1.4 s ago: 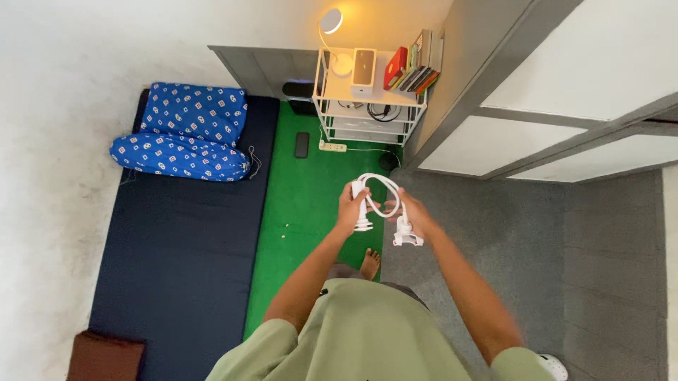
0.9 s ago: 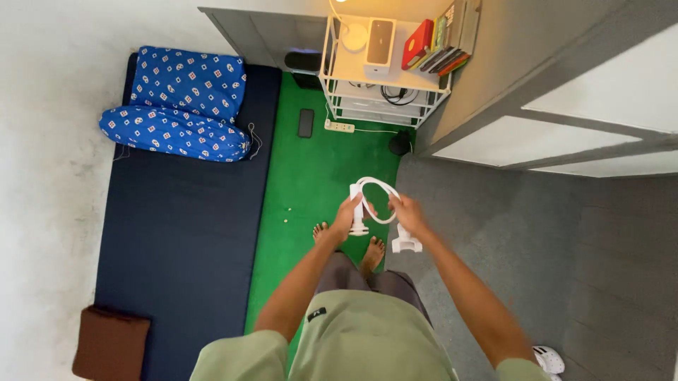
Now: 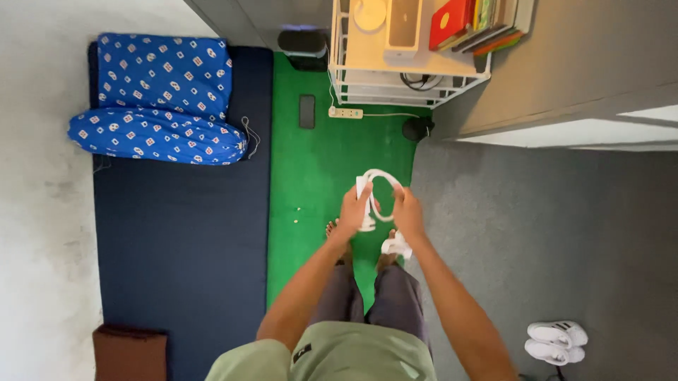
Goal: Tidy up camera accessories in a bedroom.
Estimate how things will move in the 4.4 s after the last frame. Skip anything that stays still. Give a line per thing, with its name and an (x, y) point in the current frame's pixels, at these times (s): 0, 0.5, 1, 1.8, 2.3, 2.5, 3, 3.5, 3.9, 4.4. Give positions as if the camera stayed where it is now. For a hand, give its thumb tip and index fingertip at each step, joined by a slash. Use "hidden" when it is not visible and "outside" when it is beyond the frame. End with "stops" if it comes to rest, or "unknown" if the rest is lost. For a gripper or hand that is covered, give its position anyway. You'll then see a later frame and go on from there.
white gooseneck phone holder: (381, 206) (383, 173) (371, 153) (375, 104) (377, 111) (377, 109) (381, 89) (379, 87) (384, 85) (375, 93)
left hand: (367, 184)/(373, 192) (371, 156)/(374, 155) (355, 142)/(362, 140) (352, 103)/(360, 101) (359, 110)/(363, 110) (364, 111)/(366, 112) (371, 98)/(362, 87) (365, 93)/(361, 82) (365, 97)/(366, 83) (363, 120)/(360, 103)
right hand: (397, 188)/(396, 195) (396, 160)/(393, 157) (382, 141)/(379, 140) (410, 109)/(398, 105) (405, 109)/(398, 110) (405, 101)/(399, 102) (400, 92)/(405, 85) (399, 91)/(405, 82) (396, 96)/(400, 85) (397, 115)/(402, 103)

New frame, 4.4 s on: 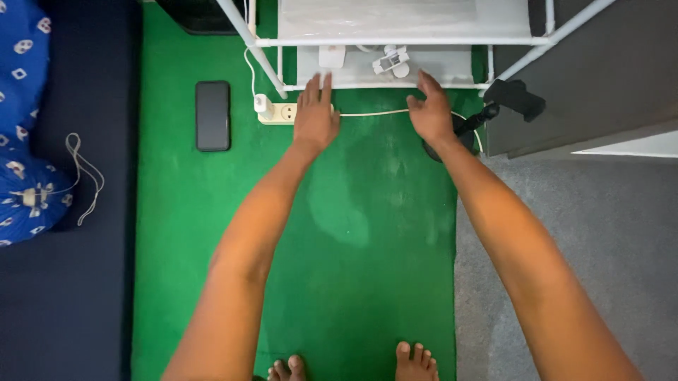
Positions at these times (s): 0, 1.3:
left hand: (336, 114)/(326, 72) (272, 235)/(281, 224)
right hand: (410, 98)/(420, 69) (404, 234)/(408, 226)

